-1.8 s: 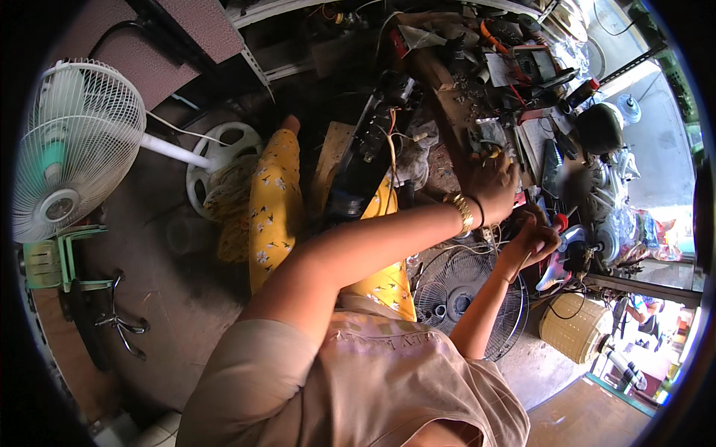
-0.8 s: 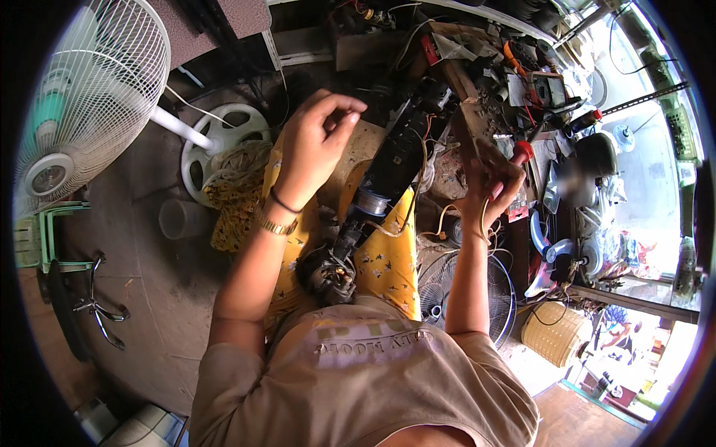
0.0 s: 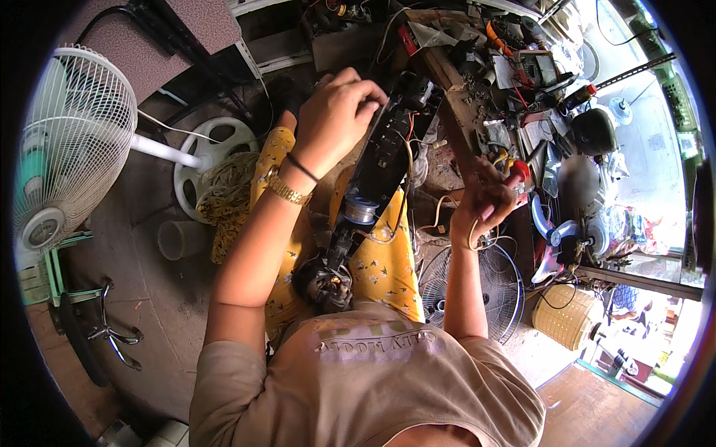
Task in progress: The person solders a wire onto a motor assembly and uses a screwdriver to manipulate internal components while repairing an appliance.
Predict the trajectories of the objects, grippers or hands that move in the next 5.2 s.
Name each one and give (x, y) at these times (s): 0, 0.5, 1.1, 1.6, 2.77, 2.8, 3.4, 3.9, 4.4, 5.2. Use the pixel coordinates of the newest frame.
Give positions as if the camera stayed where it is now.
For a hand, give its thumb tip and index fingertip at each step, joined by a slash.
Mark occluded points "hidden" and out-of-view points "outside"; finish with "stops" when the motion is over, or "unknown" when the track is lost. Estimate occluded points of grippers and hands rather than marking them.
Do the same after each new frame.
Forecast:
red-handled soldering iron: (519, 172) (526, 192) (496, 137) (453, 102) (459, 97) (458, 96) (439, 87) (441, 84) (438, 81) (447, 89)
left hand: (374, 104)/(379, 100) (367, 151)/(373, 143) (410, 114)/(404, 109) (397, 109)/(399, 109) (392, 112)/(390, 110) (392, 113)/(390, 110) (385, 123)/(384, 119) (379, 110)/(379, 106) (378, 126)/(380, 119) (380, 134)/(378, 130)
right hand: (472, 175)/(491, 188) (483, 195)/(501, 210) (438, 156)/(465, 162) (402, 125)/(425, 119) (404, 119)/(429, 118) (405, 119)/(430, 118) (402, 124)/(416, 119) (405, 121)/(425, 115) (403, 122)/(429, 107) (406, 131)/(439, 116)

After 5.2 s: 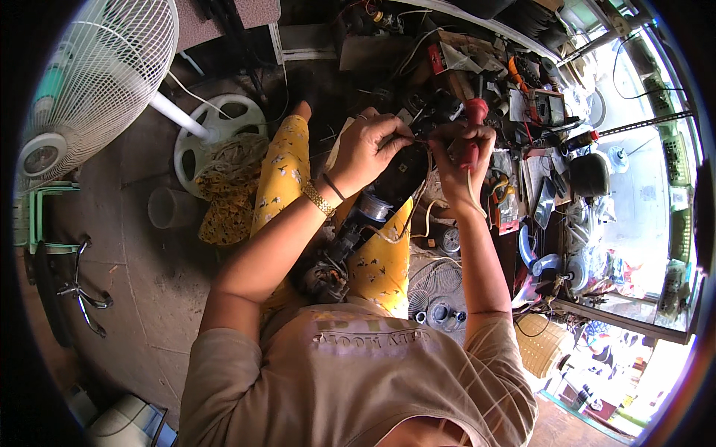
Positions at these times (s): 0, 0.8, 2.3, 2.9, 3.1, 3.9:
red-handled soldering iron: (475, 112) (451, 110) (445, 115) (452, 119) (453, 120) (447, 130)
left hand: (405, 140)/(405, 136) (389, 153)/(397, 137) (397, 152)/(403, 138) (397, 140)/(396, 136) (397, 139)/(397, 137) (389, 144)/(391, 138)
right hand: (430, 142)/(463, 134) (434, 157)/(434, 146) (426, 153)/(426, 142) (421, 151)/(431, 142) (420, 150)/(432, 141) (414, 161)/(425, 152)

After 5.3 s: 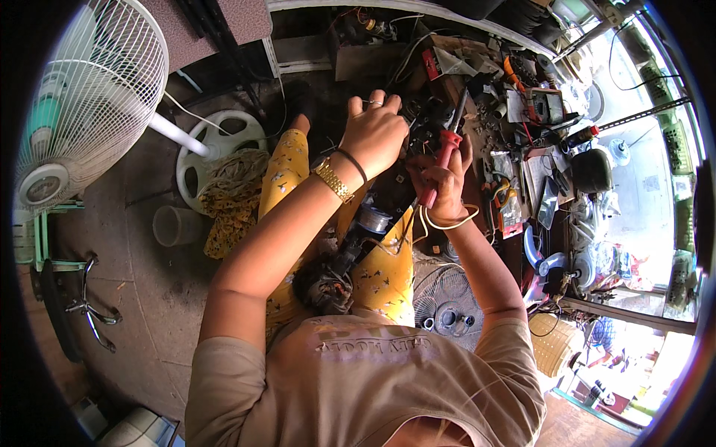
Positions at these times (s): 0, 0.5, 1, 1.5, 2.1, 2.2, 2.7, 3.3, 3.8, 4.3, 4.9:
red-handled soldering iron: (449, 142) (447, 142) (450, 144) (442, 145) (521, 116) (505, 118) (453, 124) (535, 130) (547, 132) (456, 111) (442, 117)
black fan column with motor and wiring: (389, 197) (389, 196) (389, 196) (389, 197) (396, 209) (397, 209) (397, 212) (400, 210) (404, 198) stops
left hand: (393, 145)/(395, 144) (402, 138)/(399, 132) (384, 161)/(395, 156) (390, 169)/(398, 158) (409, 186)/(421, 165) (407, 186)/(419, 167) (401, 194)/(410, 170) (400, 201)/(409, 171) stops
right hand: (411, 168)/(425, 169) (411, 170)/(421, 170) (411, 170)/(424, 172) (410, 176)/(422, 176) (553, 137)/(545, 125) (539, 125)/(532, 116) (471, 99)/(470, 95) (565, 135)/(563, 133) (582, 144)/(559, 133) (468, 83)/(467, 79) (448, 90)/(451, 86)

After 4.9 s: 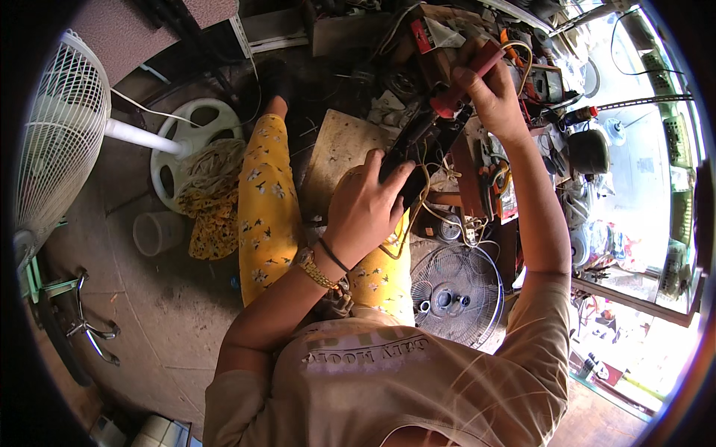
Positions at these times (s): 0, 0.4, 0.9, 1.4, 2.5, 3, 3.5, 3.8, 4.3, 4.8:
red-handled soldering iron: (445, 103) (446, 102) (444, 102) (443, 102) (439, 113) (434, 115) (430, 117) (447, 105) (442, 104) (441, 107)
right hand: (454, 72)/(455, 66) (453, 71)/(454, 65) (452, 71)/(454, 63) (448, 70)/(449, 62) (442, 86)/(452, 81) (435, 92)/(445, 83) (433, 96)/(444, 87) (456, 77)/(461, 72) (447, 75)/(455, 71) (444, 79)/(453, 74)

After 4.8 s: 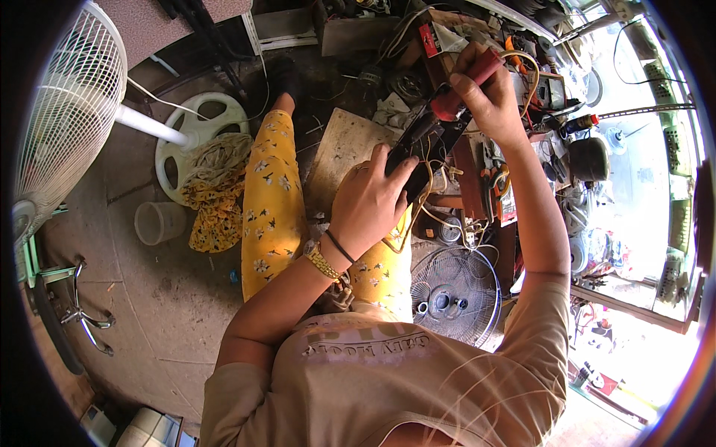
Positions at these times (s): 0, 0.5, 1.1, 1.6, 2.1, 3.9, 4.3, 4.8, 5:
right hand: (450, 79)/(458, 75) (453, 79)/(462, 77) (452, 81)/(460, 77) (453, 79)/(463, 77) (451, 81)/(460, 76) (453, 80)/(461, 76) (450, 81)/(457, 78) (453, 80)/(461, 78) (467, 74)/(474, 72)

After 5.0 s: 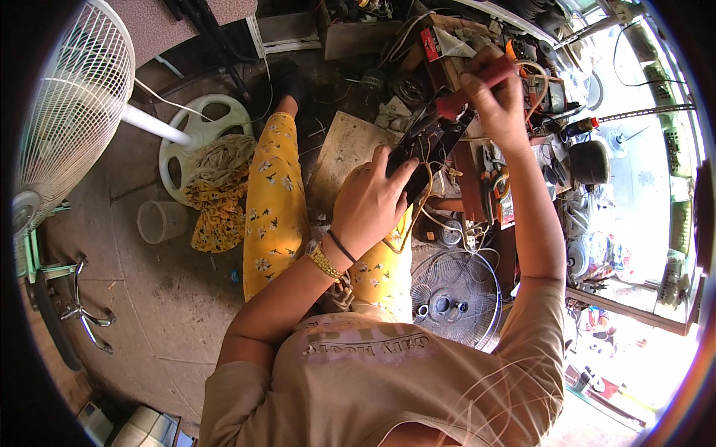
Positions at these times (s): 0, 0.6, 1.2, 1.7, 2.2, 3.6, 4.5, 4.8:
red-handled soldering iron: (450, 106) (528, 257) (567, 245) (569, 244) (567, 249) (461, 104) (454, 110) (453, 110)
black fan column with motor and wiring: (408, 188) (403, 186) (390, 186) (390, 186) (390, 186) hidden hidden hidden
thin solder wire: hidden hidden hidden hidden (395, 92) (396, 148) (403, 149) (404, 149)
left hand: (400, 195)/(411, 162) (398, 191)/(415, 161) (391, 146)/(396, 134) (401, 133)/(401, 132) (370, 102)/(372, 97) (392, 151)/(385, 149) stops
right hand: (464, 76)/(471, 74) (549, 253)/(549, 250) (570, 273)/(571, 253) (573, 273)/(573, 254) (569, 271)/(570, 257) (483, 73)/(480, 77) (467, 79)/(469, 82) (465, 80)/(467, 84)

